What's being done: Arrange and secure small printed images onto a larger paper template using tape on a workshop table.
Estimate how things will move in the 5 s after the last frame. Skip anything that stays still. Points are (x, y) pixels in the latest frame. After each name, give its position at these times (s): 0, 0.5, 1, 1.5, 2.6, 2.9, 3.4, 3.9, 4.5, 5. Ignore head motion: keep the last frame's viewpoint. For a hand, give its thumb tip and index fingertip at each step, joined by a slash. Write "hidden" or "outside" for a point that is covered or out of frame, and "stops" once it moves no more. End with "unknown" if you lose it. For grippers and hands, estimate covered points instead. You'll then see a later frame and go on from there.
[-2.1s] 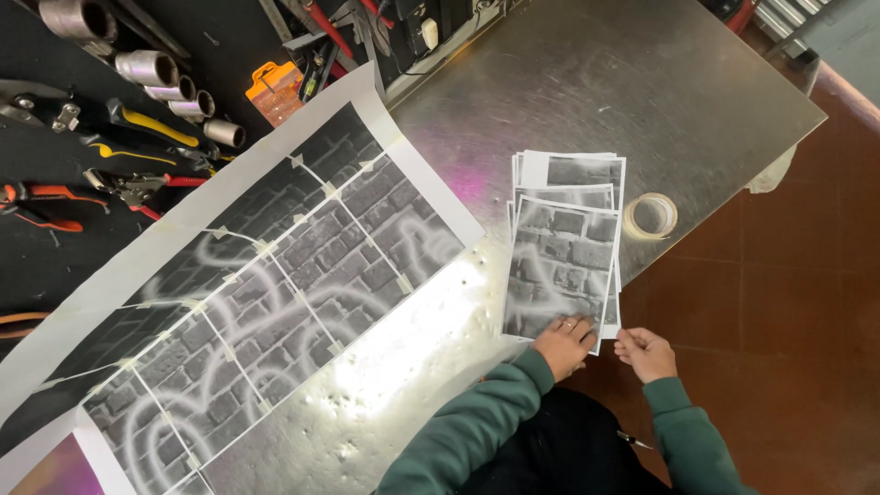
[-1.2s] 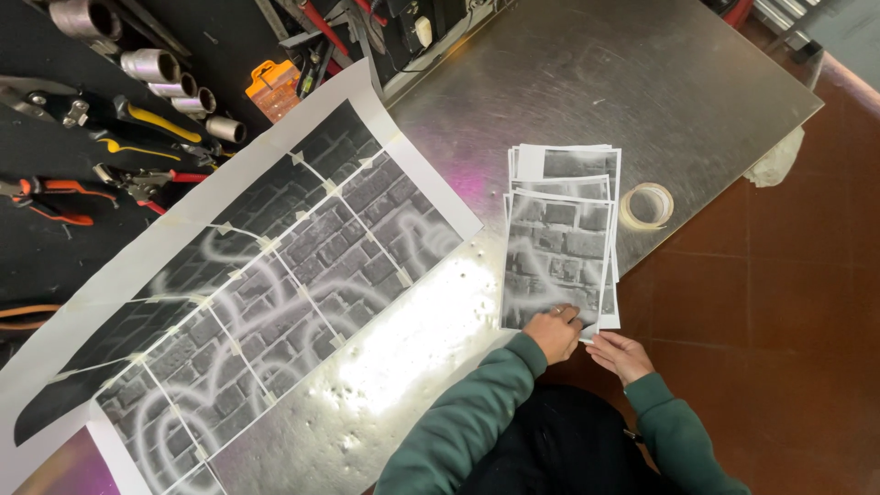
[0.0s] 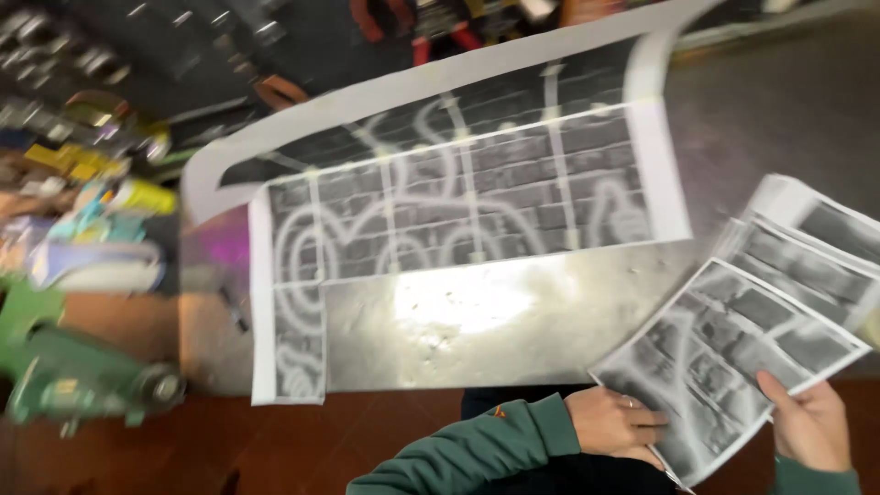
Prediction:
small brick-pattern printed sheet: (726, 368) (437, 372) (341, 365) (348, 350) (338, 343) (337, 344) (337, 344) (335, 345) (352, 345) (322, 344)
left hand: (643, 449)/(653, 431) (429, 362)/(441, 334) (352, 372)/(356, 374) (351, 359)/(354, 360) (348, 355)/(347, 354) (347, 356)/(346, 355) (344, 361)/(340, 357) (342, 365)/(337, 360) (323, 389)/(321, 388) (329, 339)/(330, 332)
right hand: (762, 376)/(770, 354) (502, 362)/(498, 345) (428, 337)/(434, 321) (428, 326)/(438, 317) (428, 322)/(439, 316) (428, 322)/(439, 316) (432, 321)/(443, 314) stops

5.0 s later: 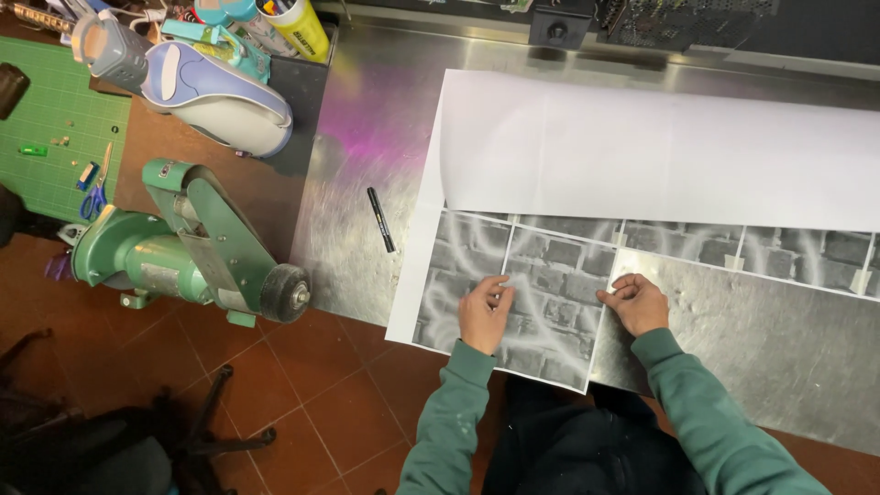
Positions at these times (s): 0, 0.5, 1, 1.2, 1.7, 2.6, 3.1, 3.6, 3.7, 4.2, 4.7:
small brick-pattern printed sheet: (553, 307) (557, 308) (553, 298) (582, 288) (582, 288) (582, 288) (582, 288) (551, 302) stops
large taped brick-print paper template: (681, 179) (681, 179) (681, 179) (681, 179) (681, 179) (688, 174) (667, 184) (660, 159) (658, 157) (690, 148) (690, 148)
left hand: (510, 291)/(506, 280) (521, 289)/(516, 277) (531, 305)/(529, 294) (567, 321)/(565, 312) (607, 332)/(606, 325) (445, 211)/(435, 207) (449, 162)/(412, 142) (465, 139)/(418, 100) (465, 129)/(417, 93) (523, 171)/(519, 129) (610, 282)/(628, 252)
right hand: (601, 296)/(617, 292) (600, 296)/(616, 292) (597, 286)/(612, 284) (622, 294)/(628, 286) outside (785, 287)/(783, 276) (612, 326)/(597, 300) (569, 334)/(545, 299) (568, 332)/(544, 297) (664, 254)/(656, 220) (666, 251)/(656, 220)

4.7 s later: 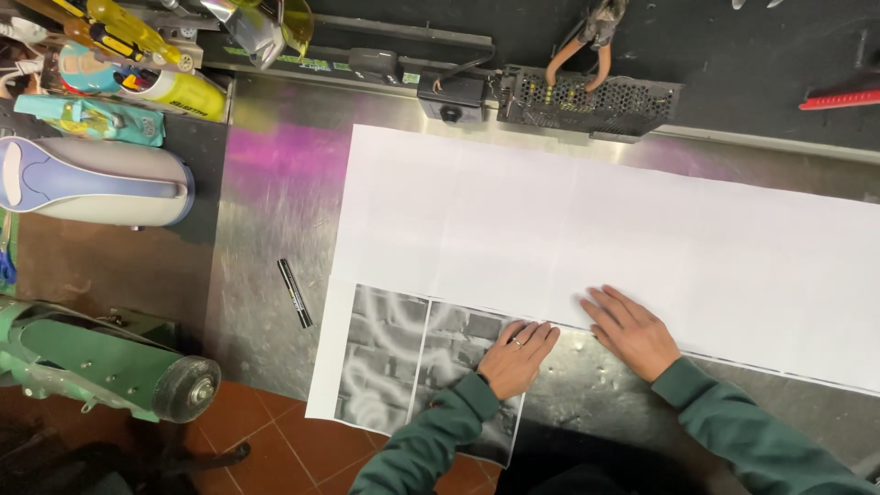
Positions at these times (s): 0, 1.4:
large taped brick-print paper template: (612, 257) (607, 235)
right hand: (595, 328)/(586, 296) (705, 226)/(693, 212)

